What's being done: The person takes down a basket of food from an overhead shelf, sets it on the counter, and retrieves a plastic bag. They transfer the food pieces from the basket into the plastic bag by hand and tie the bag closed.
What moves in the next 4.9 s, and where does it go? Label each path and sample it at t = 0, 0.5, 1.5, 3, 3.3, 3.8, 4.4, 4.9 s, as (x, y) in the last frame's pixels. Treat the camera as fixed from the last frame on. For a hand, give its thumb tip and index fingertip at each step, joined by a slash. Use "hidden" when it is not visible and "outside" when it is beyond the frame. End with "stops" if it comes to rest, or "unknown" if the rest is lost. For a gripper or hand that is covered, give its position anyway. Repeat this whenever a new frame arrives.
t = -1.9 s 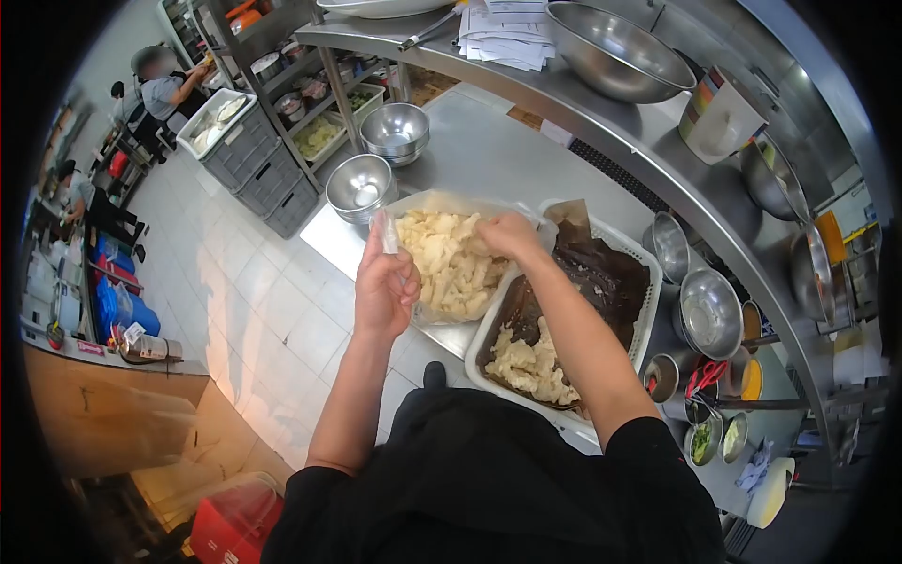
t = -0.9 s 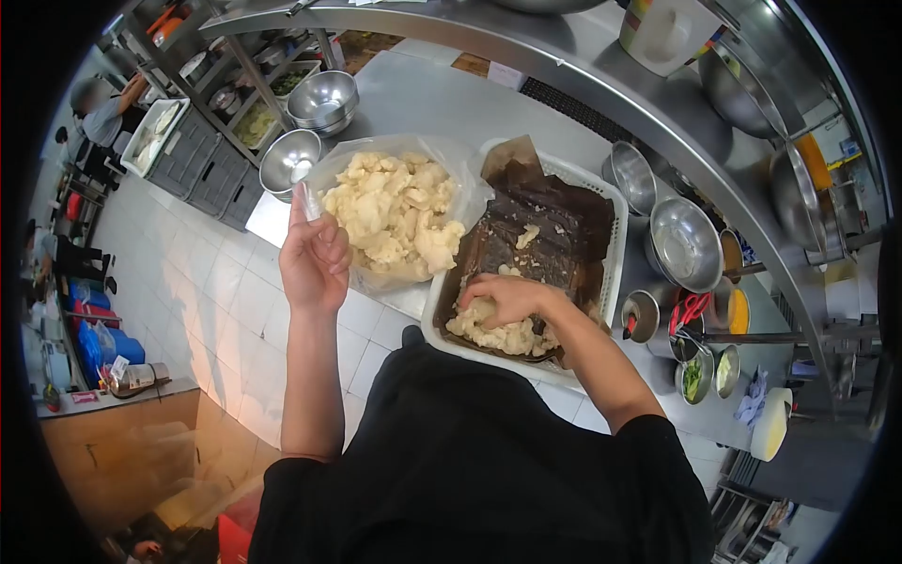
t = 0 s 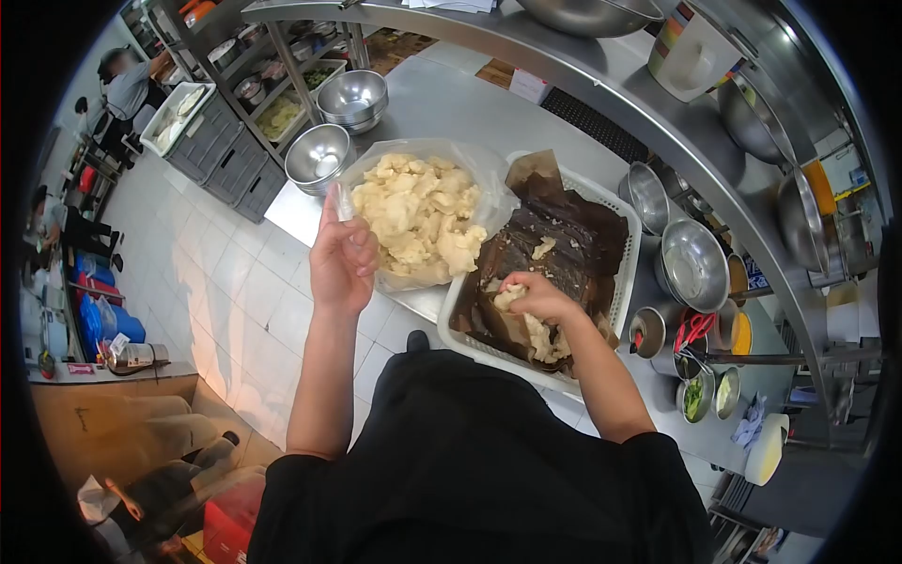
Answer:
handful of pale battered food pieces: (513, 299) (468, 253) hidden hidden hidden hidden hidden hidden
handful of pale battered food pieces: hidden (503, 321) (502, 319) (379, 191) (399, 196) hidden hidden hidden
handful of pale battered food pieces: hidden hidden hidden hidden (488, 286) (499, 283) (431, 227) hidden
left hand: (348, 219)/(337, 180) (354, 223)/(343, 182) (349, 217)/(345, 175) (357, 226)/(349, 182) (340, 218)/(339, 178) (348, 209)/(344, 169) (345, 219)/(345, 178) (352, 219)/(363, 180)
right hand: (510, 305)/(502, 290) (471, 240)/(466, 208) (493, 316)/(513, 273) (365, 197)/(375, 181) (412, 184)/(413, 169) (502, 310)/(488, 271) (426, 237)/(429, 202) (512, 253)/(522, 245)

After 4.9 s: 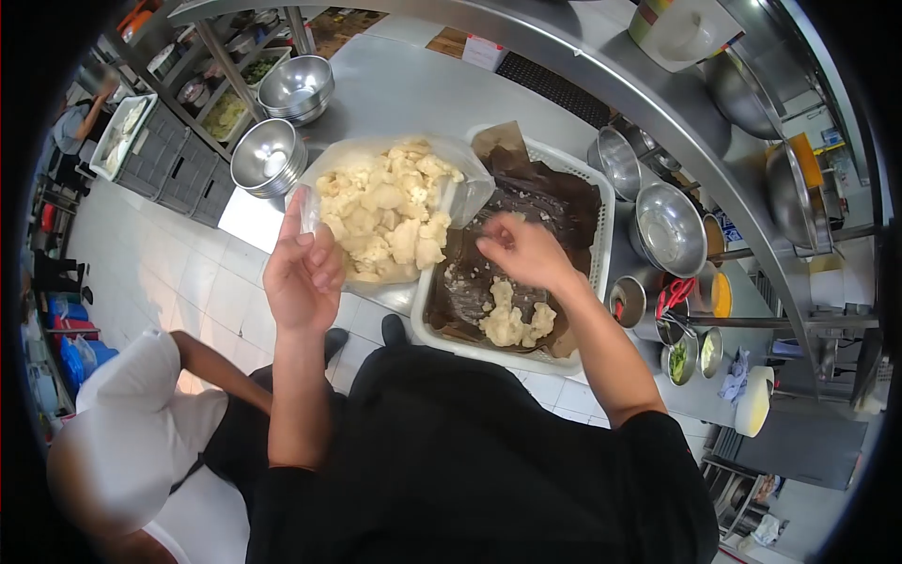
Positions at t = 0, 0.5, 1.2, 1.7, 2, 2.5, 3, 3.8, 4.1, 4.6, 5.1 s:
clear plastic bag of food pieces: (386, 210) (392, 207) (379, 207) (383, 201) (390, 200) (365, 186) (366, 183) (370, 176) (357, 168) (338, 154) (339, 193)
handful of pale battered food pieces: (510, 321) (494, 308) (481, 280) (476, 232) (414, 155) (396, 134) hidden hidden hidden hidden hidden
handful of pale battered food pieces: hidden hidden hidden hidden (524, 296) (524, 296) (524, 296) (521, 221) (516, 200) (316, 140) hidden
left hand: (302, 233)/(310, 184) (301, 222)/(314, 177) (298, 244)/(305, 191) (306, 230)/(321, 184) (309, 228)/(318, 177) (312, 213)/(336, 204) (300, 196)/(312, 194) (299, 196)/(311, 192) (297, 201)/(313, 186) (274, 173)/(284, 157) (267, 186)/(273, 167)
right hand: (483, 241)/(492, 229) (484, 324)/(486, 289) (485, 296)/(480, 262) (483, 204)/(478, 199) (383, 170)/(394, 144) (388, 152)/(400, 127) (517, 255)/(543, 233) (513, 220)/(533, 213) (505, 202)/(528, 189) (306, 189)/(304, 138) (461, 173)/(484, 166)

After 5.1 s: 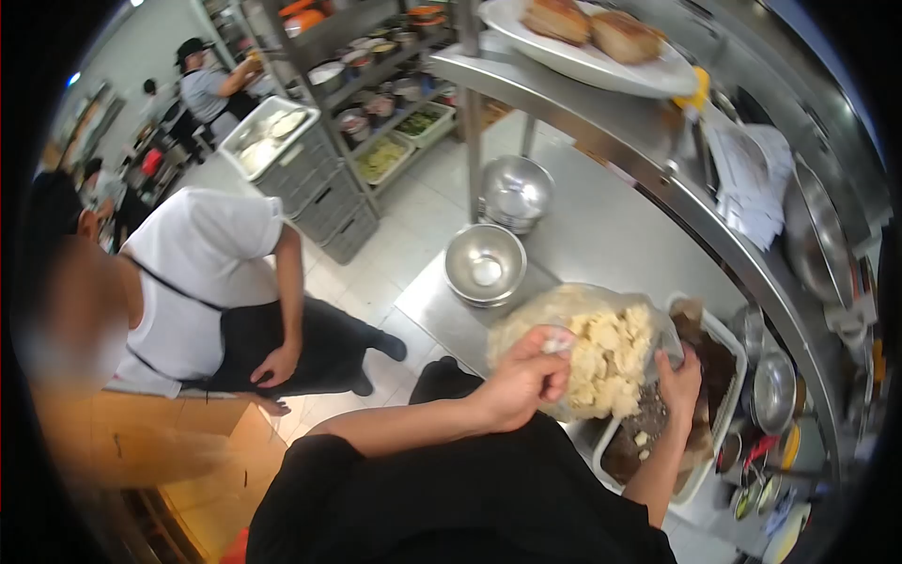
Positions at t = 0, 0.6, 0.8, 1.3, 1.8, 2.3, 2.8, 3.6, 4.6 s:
clear plastic bag of food pieces: (585, 352) (590, 333) (586, 320) (598, 329) (611, 358) (603, 356) (593, 351) (593, 383) (553, 408)
left hand: (564, 356)/(571, 337) (547, 293)/(545, 269) (567, 377)/(576, 338) (556, 342)/(566, 308) (613, 337)/(634, 291) (599, 351)/(587, 340) (585, 355)/(580, 335) (612, 360)/(641, 333) (625, 352)/(638, 344)
right hand: (667, 348)/(681, 343) (703, 264)/(696, 271) (707, 253)/(701, 261) (632, 247)/(625, 257) (613, 334)/(613, 337) (660, 489)/(669, 493) (637, 487)/(628, 482) (549, 394)/(565, 396) (511, 406)/(519, 411)

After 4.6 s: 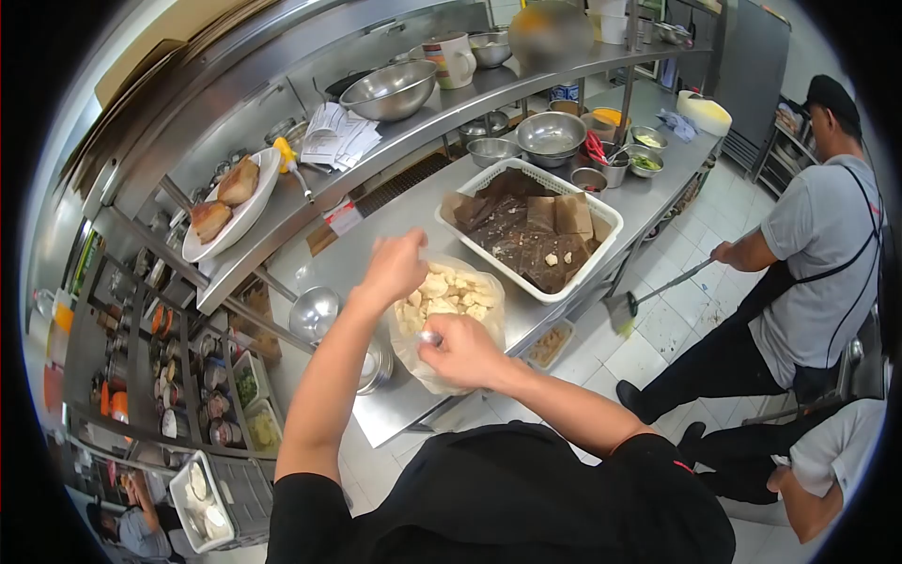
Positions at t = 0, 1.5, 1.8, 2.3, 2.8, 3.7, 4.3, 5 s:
clear plastic bag of food pieces: (445, 319) (455, 322) (451, 319) (446, 315) (430, 313) (430, 319) (422, 337) (445, 321)
left hand: (422, 259)/(421, 248) (439, 305)/(434, 309) (441, 299)/(437, 307) (439, 293)/(430, 306) (403, 306)/(396, 316) (427, 315)/(426, 320) (433, 318)/(434, 317) (445, 327)/(433, 316)
right hand: (422, 345)/(434, 342) (437, 307)/(435, 314) (459, 304)/(458, 309) (450, 294)/(463, 294) (454, 288)/(463, 283) (459, 341)/(470, 342) (446, 302)/(445, 301) (453, 316)/(442, 304)

